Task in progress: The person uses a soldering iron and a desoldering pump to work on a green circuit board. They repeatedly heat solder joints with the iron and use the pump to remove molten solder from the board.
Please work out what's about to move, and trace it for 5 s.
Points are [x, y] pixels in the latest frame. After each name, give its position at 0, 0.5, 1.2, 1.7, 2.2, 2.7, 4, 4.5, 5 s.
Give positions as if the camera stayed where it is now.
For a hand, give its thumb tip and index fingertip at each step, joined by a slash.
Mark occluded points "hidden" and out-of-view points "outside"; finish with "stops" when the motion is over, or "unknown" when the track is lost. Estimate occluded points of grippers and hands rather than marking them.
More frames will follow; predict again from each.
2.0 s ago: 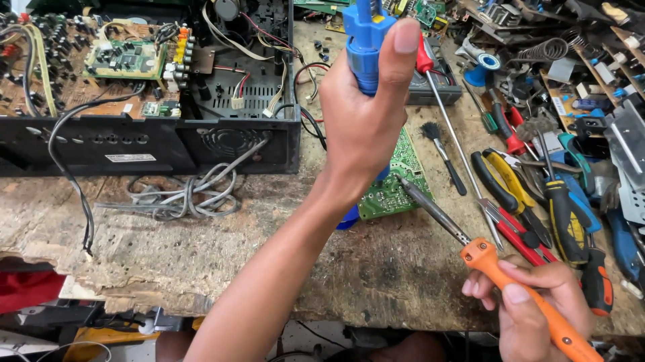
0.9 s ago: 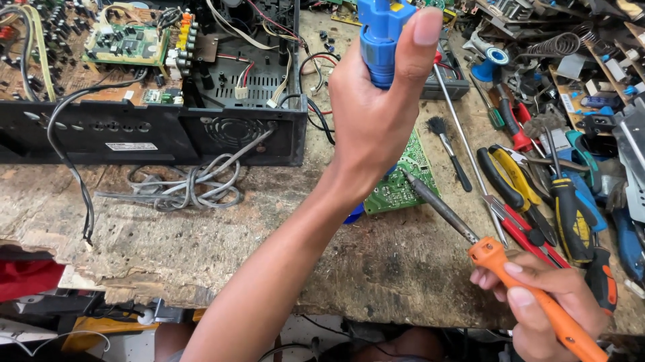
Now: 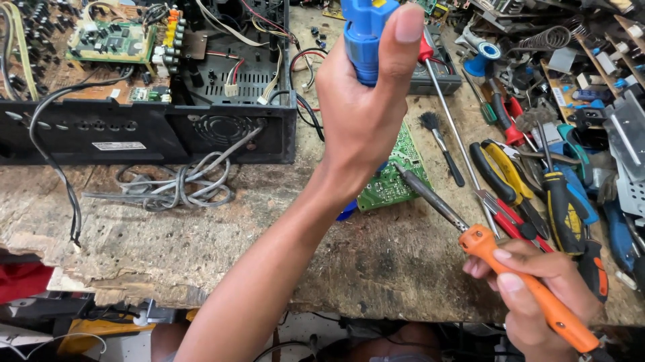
orange soldering iron: [482, 244] [498, 234] [479, 249] [479, 252] [493, 258] stops
blue desoldering pump: [367, 42] [372, 46] [367, 51] [364, 46] [404, 29] [406, 26] [403, 36] [407, 40] [382, 45]
left hand: [409, 28]/[395, 74] [415, 38]/[396, 76] [408, 39]/[394, 78] [401, 41]/[395, 79] [462, 10]/[427, 66] [464, 10]/[438, 52] [462, 14]/[435, 58] [464, 24]/[431, 71] [429, 34]/[409, 75]
right hand: [508, 273]/[504, 264] [532, 264]/[527, 248] [498, 285]/[496, 264] [498, 289]/[492, 272] [513, 295]/[498, 278] [516, 298]/[500, 280] [509, 298]/[498, 283] stops

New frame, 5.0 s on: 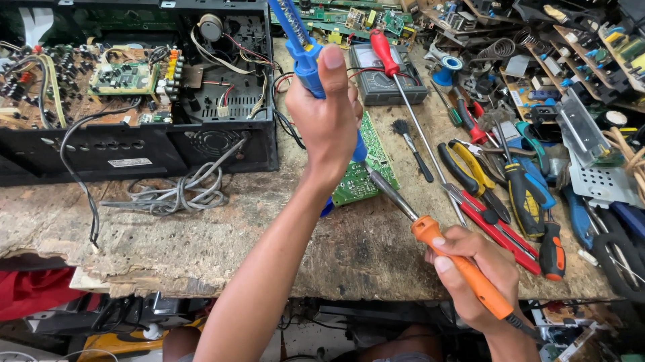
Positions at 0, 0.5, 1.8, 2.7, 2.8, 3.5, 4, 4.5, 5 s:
orange soldering iron: [428, 231] [428, 235] [528, 330] [557, 269] [490, 258] [416, 240] [430, 230] [429, 232] [465, 227]
blue desoldering pump: [309, 68] [325, 60] outside [323, 212] [264, 114] [297, 59] [290, 63] [296, 65] [274, 75]
left hand: [332, 59]/[339, 88] [355, 50]/[354, 86] outside [315, 219]/[298, 239] [314, 166]/[284, 168] [322, 43]/[325, 81] [307, 47]/[316, 87] [308, 53]/[318, 93] [305, 100]/[279, 87]
right hand: [441, 261]/[436, 252] [445, 265]/[436, 253] outside [587, 324]/[570, 293] [516, 296]/[508, 279] [434, 263]/[431, 257] [456, 249]/[453, 246] [453, 255]/[454, 250] [487, 256]/[490, 241]

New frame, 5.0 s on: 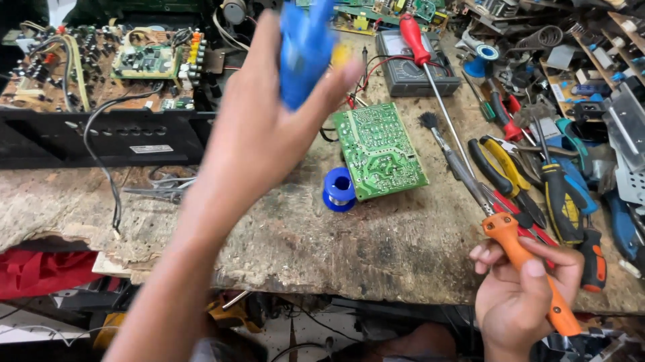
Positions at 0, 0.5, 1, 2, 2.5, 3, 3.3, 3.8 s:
orange soldering iron: [502, 228] [510, 226] [509, 228] [536, 219] [457, 227] [508, 182] [477, 207] [466, 219]
blue desoldering pump: [302, 58] [202, 211] [171, 208] [165, 211] stops
blue solder wire spool: [340, 190] [340, 190] [340, 190] [349, 219] [368, 292] [328, 222] [345, 126] [334, 144]
left hand: [347, 83]/[313, 70] [211, 240]/[214, 178] [241, 242]/[243, 186] [348, 237]/[362, 191] [373, 324]/[366, 228] [362, 243]/[346, 160] [354, 156]/[363, 79] [328, 165]/[350, 91]
right hand: [528, 261]/[530, 244] [539, 261]/[535, 242] [537, 262]/[534, 242] [518, 259]/[521, 247] [414, 290]/[454, 281] [466, 235]/[498, 221] [514, 241]/[515, 213] [496, 237]/[498, 235]

